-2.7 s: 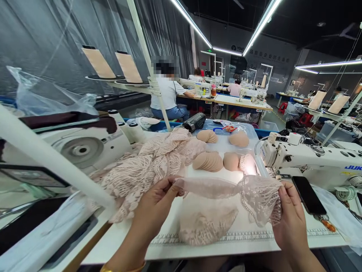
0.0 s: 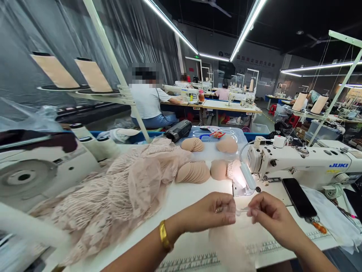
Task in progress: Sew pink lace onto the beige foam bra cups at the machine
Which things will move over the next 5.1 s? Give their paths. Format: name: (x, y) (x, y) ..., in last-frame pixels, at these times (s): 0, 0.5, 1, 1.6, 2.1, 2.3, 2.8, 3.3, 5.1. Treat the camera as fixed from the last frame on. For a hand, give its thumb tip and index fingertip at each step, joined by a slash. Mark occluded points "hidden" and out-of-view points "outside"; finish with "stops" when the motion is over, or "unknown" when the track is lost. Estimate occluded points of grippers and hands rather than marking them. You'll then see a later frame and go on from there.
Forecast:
pink lace piece: (229, 240) (234, 229) (241, 235) (234, 198) (224, 193) (229, 194) (230, 196) (228, 191) (218, 208)
beige foam bra cup: hidden hidden (219, 214) (228, 192) (229, 201) (233, 201) (233, 203) (232, 195) (223, 212)
left hand: (238, 219)/(231, 218) (188, 167)/(187, 168) (224, 203)/(219, 209) (218, 195)/(214, 203) (226, 205)/(228, 213) (232, 203)/(232, 211) (234, 206)/(239, 206) (238, 200)/(243, 202) (221, 220)/(226, 215)
right hand: (248, 210)/(247, 209) (242, 200)/(242, 200) (249, 194)/(244, 196) (245, 205)/(239, 200) (246, 201)/(243, 209) (250, 204)/(244, 208) (252, 206)/(245, 211) (253, 203)/(247, 205) (233, 222)/(238, 205)

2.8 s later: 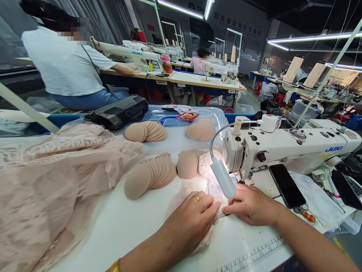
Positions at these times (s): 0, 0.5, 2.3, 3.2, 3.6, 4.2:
pink lace piece: (204, 202) (200, 197) (180, 234) (203, 258) (206, 254) (209, 247)
beige foam bra cup: (209, 208) (208, 198) (189, 235) (205, 265) (208, 260) (211, 250)
left hand: (211, 212)/(218, 211) (216, 205)/(223, 204) (182, 256)/(198, 232) (201, 242)/(206, 225) (196, 232)/(204, 218) (195, 223)/(200, 217)
right hand: (235, 208)/(226, 216) (236, 202)/(229, 205) (203, 252)/(214, 217) (222, 268)/(226, 223) (236, 233)/(236, 209) (228, 245)/(232, 211)

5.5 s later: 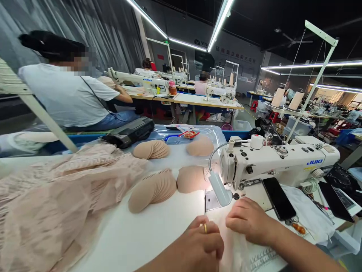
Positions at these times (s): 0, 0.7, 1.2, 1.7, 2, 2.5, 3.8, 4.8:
pink lace piece: (232, 246) hidden hidden (220, 221) (219, 223) (218, 215) (220, 204) (217, 215)
beige foam bra cup: (225, 238) hidden hidden (217, 215) (217, 214) (216, 210) (217, 201) (217, 216)

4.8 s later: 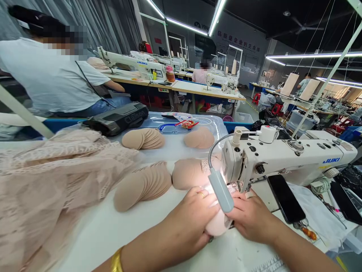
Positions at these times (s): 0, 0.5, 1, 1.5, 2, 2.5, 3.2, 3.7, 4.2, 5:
pink lace piece: (218, 215) (225, 212) (224, 209) (224, 207) (224, 208) (211, 194) (208, 182) hidden hidden (222, 214)
beige foam bra cup: (218, 217) (225, 214) (224, 210) (224, 208) (224, 208) (212, 196) (210, 184) hidden hidden (222, 214)
lace-covered bra cup: hidden hidden hidden hidden hidden hidden hidden hidden (195, 146) (178, 203)
left hand: (211, 223)/(223, 219) (214, 210)/(217, 219) stops
right hand: (238, 214)/(225, 211) (239, 206)/(227, 199) (239, 203)/(226, 193) (245, 198)/(235, 196) (245, 198)/(236, 198) (243, 217)/(241, 224) (237, 206)/(235, 211) stops

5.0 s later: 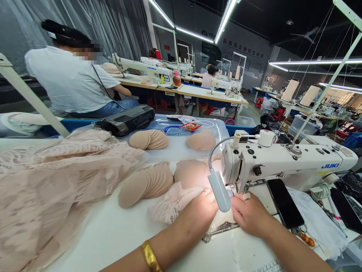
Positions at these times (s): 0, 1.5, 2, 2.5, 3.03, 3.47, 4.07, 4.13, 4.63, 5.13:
pink lace piece: hidden hidden hidden hidden (148, 255) (165, 248) outside outside (170, 260) (168, 261)
lace-covered bra cup: (178, 202) (58, 185) hidden hidden hidden hidden hidden hidden hidden hidden
small metal thread snips: hidden hidden hidden (239, 211) (197, 251) (248, 199) (255, 192) stops
left hand: (221, 203)/(225, 210) (55, 209)/(61, 193) unknown

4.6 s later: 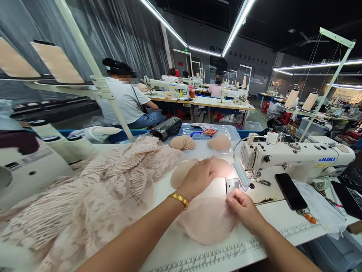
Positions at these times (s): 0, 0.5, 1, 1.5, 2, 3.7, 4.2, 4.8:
pink lace piece: (208, 219) (207, 220) (209, 237) (211, 200) (208, 193) (215, 180) (216, 178) (214, 215)
beige foam bra cup: hidden (195, 173) (213, 225) (215, 204) (225, 196) (226, 185) (226, 182) (216, 221)
left hand: (213, 172)/(215, 163) (198, 172)/(190, 176) (222, 226)/(222, 210) (202, 211)/(207, 214) (227, 198)/(229, 207) (235, 188)/(240, 192) (231, 182)/(233, 188) (212, 214)/(216, 203)
right hand: (226, 197)/(229, 205) (227, 194)/(227, 201) (223, 210)/(224, 211) (233, 201)/(232, 210) (247, 198)/(240, 200) (250, 197)/(246, 199) (248, 194)/(246, 198) (227, 233)/(226, 220)

